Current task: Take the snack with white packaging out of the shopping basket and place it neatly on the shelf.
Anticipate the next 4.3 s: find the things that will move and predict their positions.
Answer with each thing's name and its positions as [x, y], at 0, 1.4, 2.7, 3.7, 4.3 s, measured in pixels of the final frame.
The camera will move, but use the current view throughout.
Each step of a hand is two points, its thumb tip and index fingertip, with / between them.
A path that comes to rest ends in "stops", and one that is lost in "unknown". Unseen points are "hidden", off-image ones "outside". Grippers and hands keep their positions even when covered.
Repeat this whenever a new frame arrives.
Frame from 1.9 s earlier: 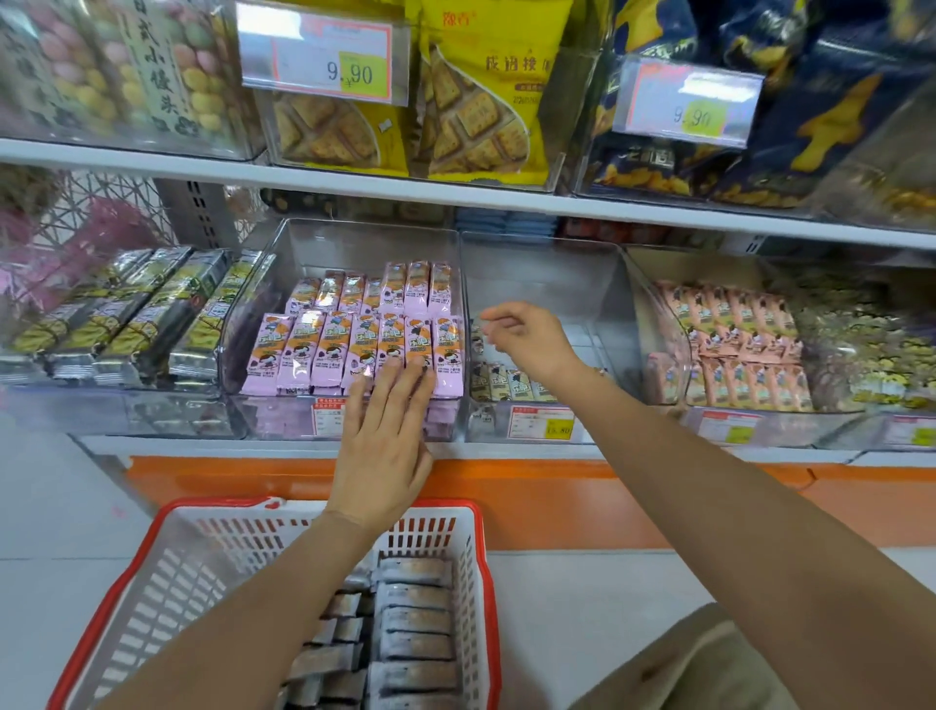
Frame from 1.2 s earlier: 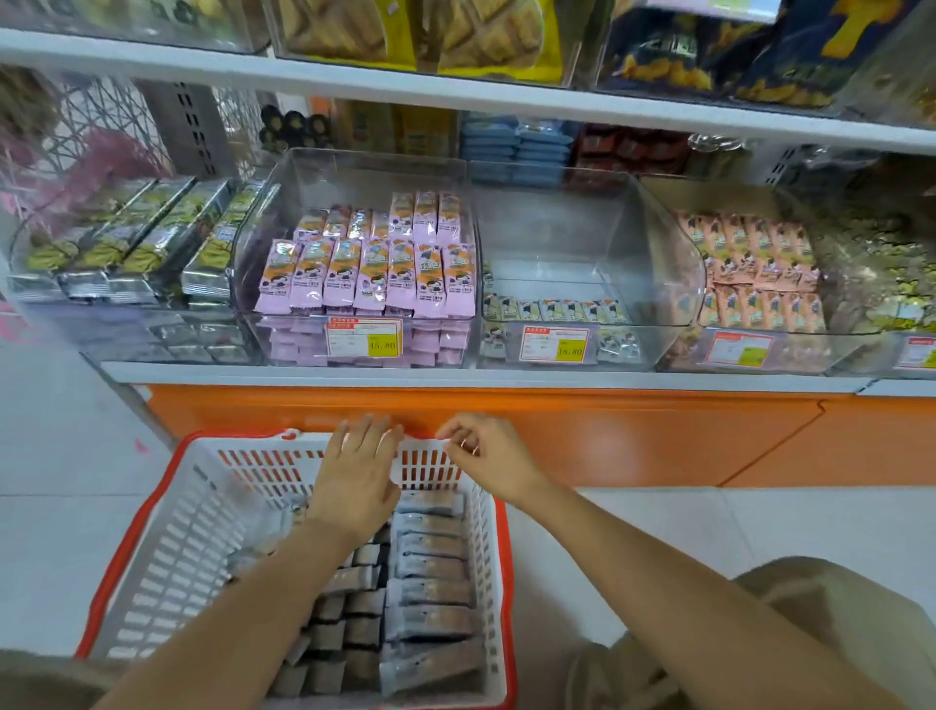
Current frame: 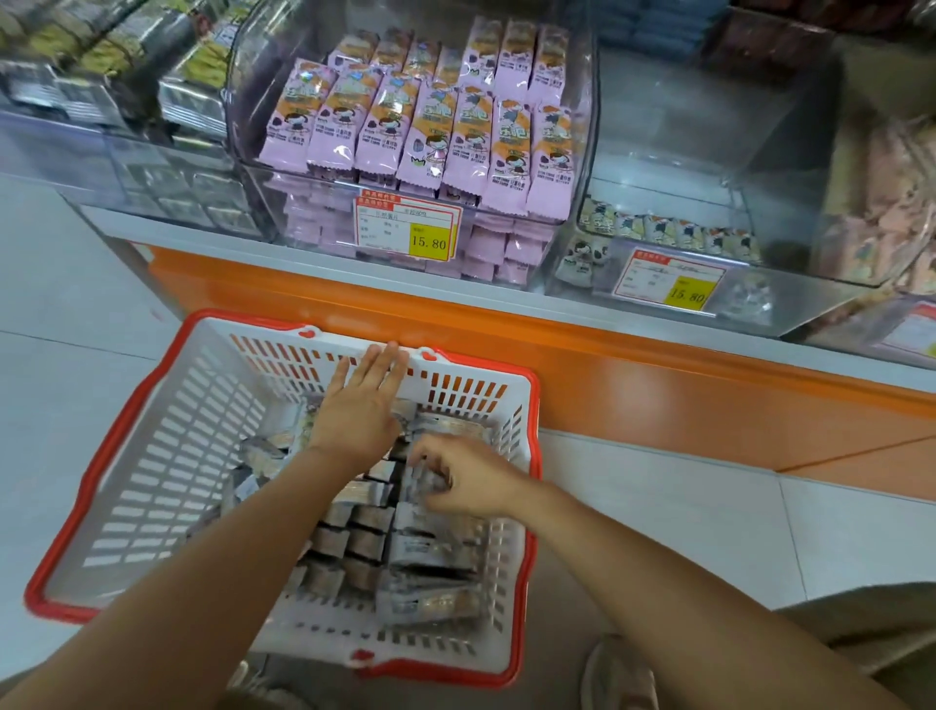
white snack packet: [430, 477] [681, 177] [606, 160] [604, 168] [604, 168]
left hand: [395, 404]/[401, 338] [553, 267]/[560, 182] [529, 275]/[558, 178] [369, 394]/[366, 327] [347, 421]/[357, 348]
right hand: [424, 495]/[413, 465] [705, 189]/[712, 159] [618, 162]/[613, 144] [431, 424]/[428, 407] [425, 445]/[424, 431]

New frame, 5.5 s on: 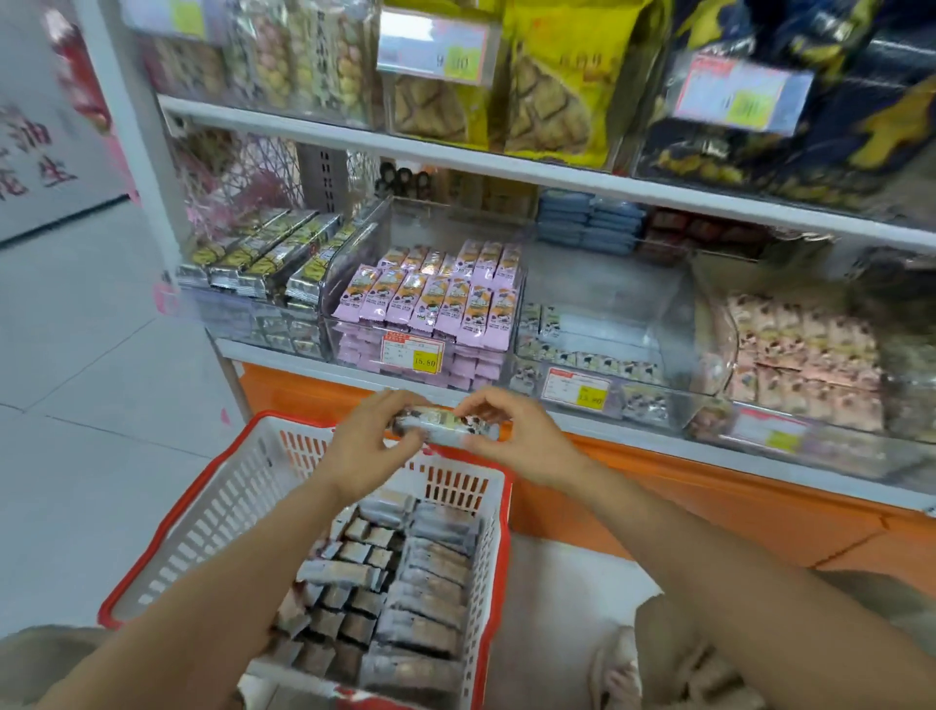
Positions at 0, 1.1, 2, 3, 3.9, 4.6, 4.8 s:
white snack packet: [443, 425] [568, 323] stops
white snack packet: hidden hidden hidden [276, 577] [337, 472] [470, 370] [510, 370]
left hand: [422, 430]/[431, 407] [496, 388]/[518, 318] [365, 461]/[366, 412] [243, 625]/[223, 583] [309, 458]/[295, 434] [435, 376]/[442, 368] [506, 387]/[507, 376]
right hand: [462, 438]/[456, 415] [557, 330]/[569, 324] [418, 350]/[415, 345] [278, 639]/[277, 601] [370, 464]/[350, 466] [491, 371]/[499, 333] [527, 349]/[535, 330]

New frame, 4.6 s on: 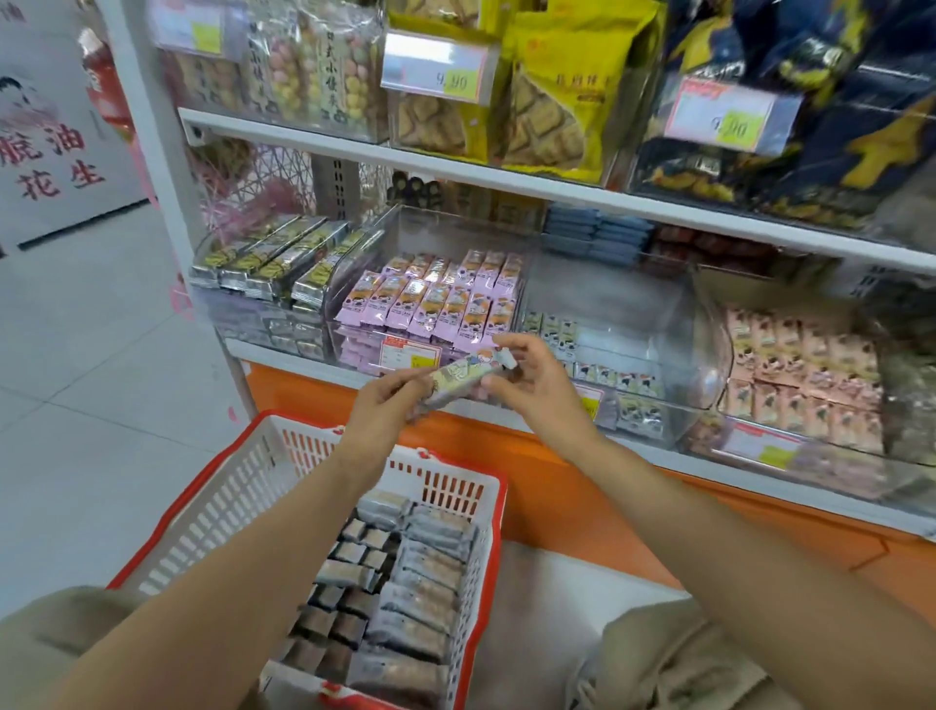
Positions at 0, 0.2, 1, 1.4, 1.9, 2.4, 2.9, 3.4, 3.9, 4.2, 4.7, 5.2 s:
white shopping basket with red rim: [322, 571] [322, 571] [322, 571] [322, 571] [322, 571] [322, 571] [327, 562] [340, 569] [432, 584] [482, 601] [494, 599] [494, 599]
white snack packet: [462, 376] [501, 377] [589, 309] [588, 336] stops
white snack packet: hidden hidden hidden hidden hidden hidden [445, 529] [445, 529] [445, 529] [445, 529] [445, 529] [569, 548]
left hand: [428, 381]/[436, 373] [496, 394]/[499, 384] [526, 355]/[522, 324] [511, 377]/[518, 320] [506, 381]/[516, 324] [490, 403]/[500, 345] [368, 682]/[363, 648] outside/[403, 677] outside outside [513, 633]/[510, 599] [486, 520]/[493, 476]
right hand: [482, 378]/[491, 341] [518, 357]/[527, 339] [588, 325]/[601, 305] [590, 341]/[596, 326] [577, 355]/[583, 337] [554, 324]/[546, 306] [456, 569]/[481, 517] [494, 571]/[512, 515] [594, 602]/[606, 552] [655, 625]/[665, 576] [585, 586]/[582, 549] [556, 563]/[556, 538]

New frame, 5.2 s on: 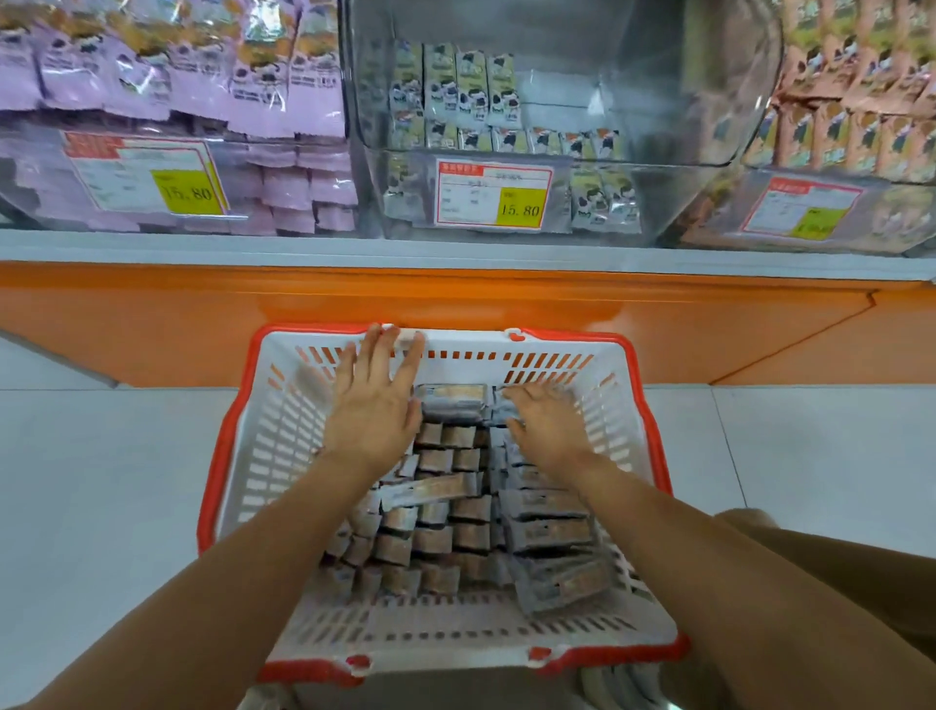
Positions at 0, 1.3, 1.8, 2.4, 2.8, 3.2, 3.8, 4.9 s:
white snack packet: [524, 400] [474, 357] [498, 323] [568, 26] [540, 61] [551, 72] [537, 76] [537, 76]
left hand: [414, 392]/[410, 335] [422, 343]/[430, 342] [431, 256]/[426, 241] [421, 206]/[384, 68] [425, 210]/[390, 63] [422, 209]/[390, 65] [430, 320]/[421, 201] [362, 409]/[369, 331]
right hand: [509, 411]/[505, 381] [509, 377]/[512, 344] [534, 350]/[537, 301] [578, 48]/[605, 30] [542, 80]/[566, 64] [537, 91]/[535, 69] [524, 203]/[500, 199] [474, 422]/[474, 397]

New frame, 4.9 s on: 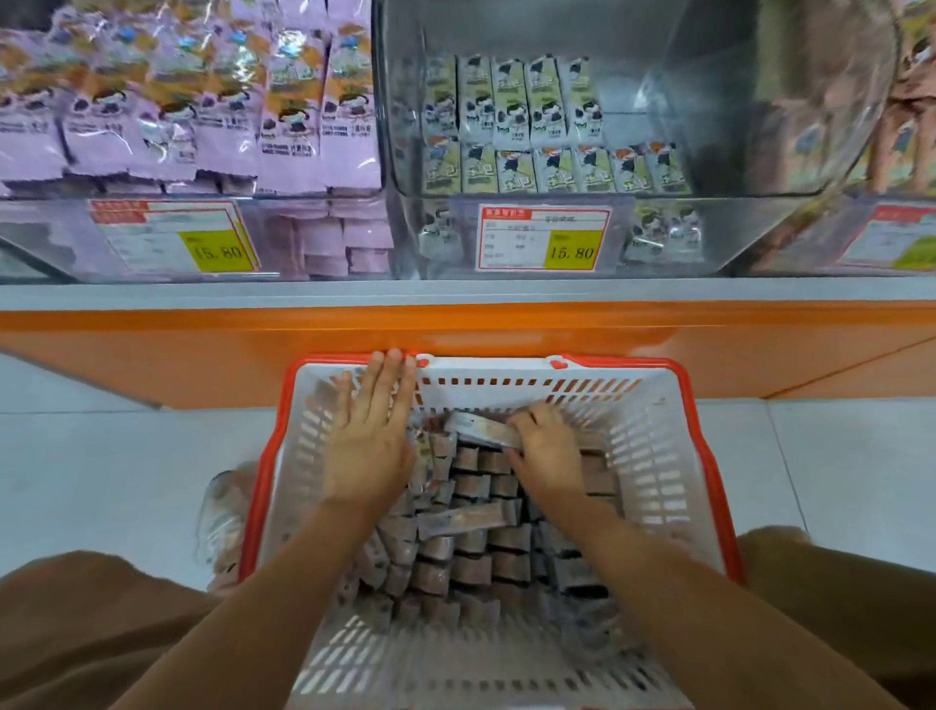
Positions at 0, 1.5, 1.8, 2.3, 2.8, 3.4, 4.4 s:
white snack packet: [484, 430] [574, 340] [695, 92] [634, 60] [630, 107] hidden [612, 86]
left hand: [397, 439]/[403, 361] [519, 299]/[554, 321] [457, 274]/[476, 222] [434, 272]/[443, 157] [416, 256]/[449, 147] [421, 298]/[443, 154] [409, 452]/[425, 369]
right hand: [511, 448]/[511, 421] [622, 398]/[629, 350] [713, 157]/[733, 97] [649, 62]/[660, 26] [596, 128]/[611, 93] [585, 15]/outside [518, 439]/[517, 420]

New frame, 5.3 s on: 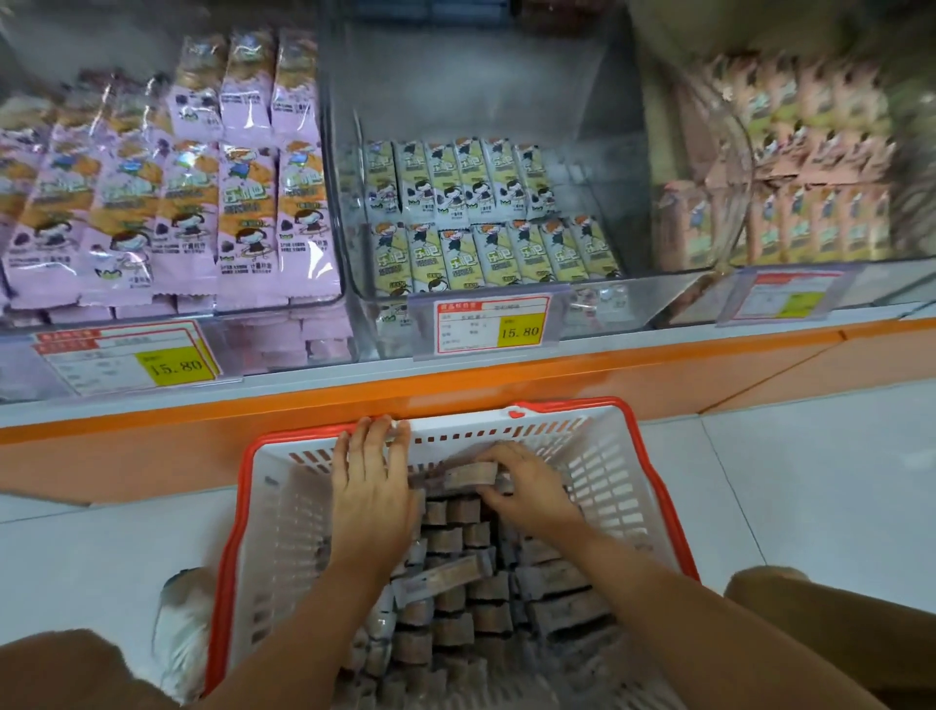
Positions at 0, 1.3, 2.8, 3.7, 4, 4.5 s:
white snack packet: [468, 476] [632, 286] hidden [566, 179] stops
white snack packet: hidden [518, 491] [518, 491] [518, 491] [516, 483] [491, 479]
left hand: [410, 481]/[396, 428] [456, 387]/[472, 317] [411, 361]/[437, 255] [401, 514]/[411, 425] [396, 513]/[412, 431] [447, 487]/[432, 421]
right hand: [479, 481]/[474, 459] [667, 338]/[689, 313] [536, 161]/[531, 151] [513, 514]/[515, 494] [512, 523]/[514, 505] [518, 475]/[522, 455]

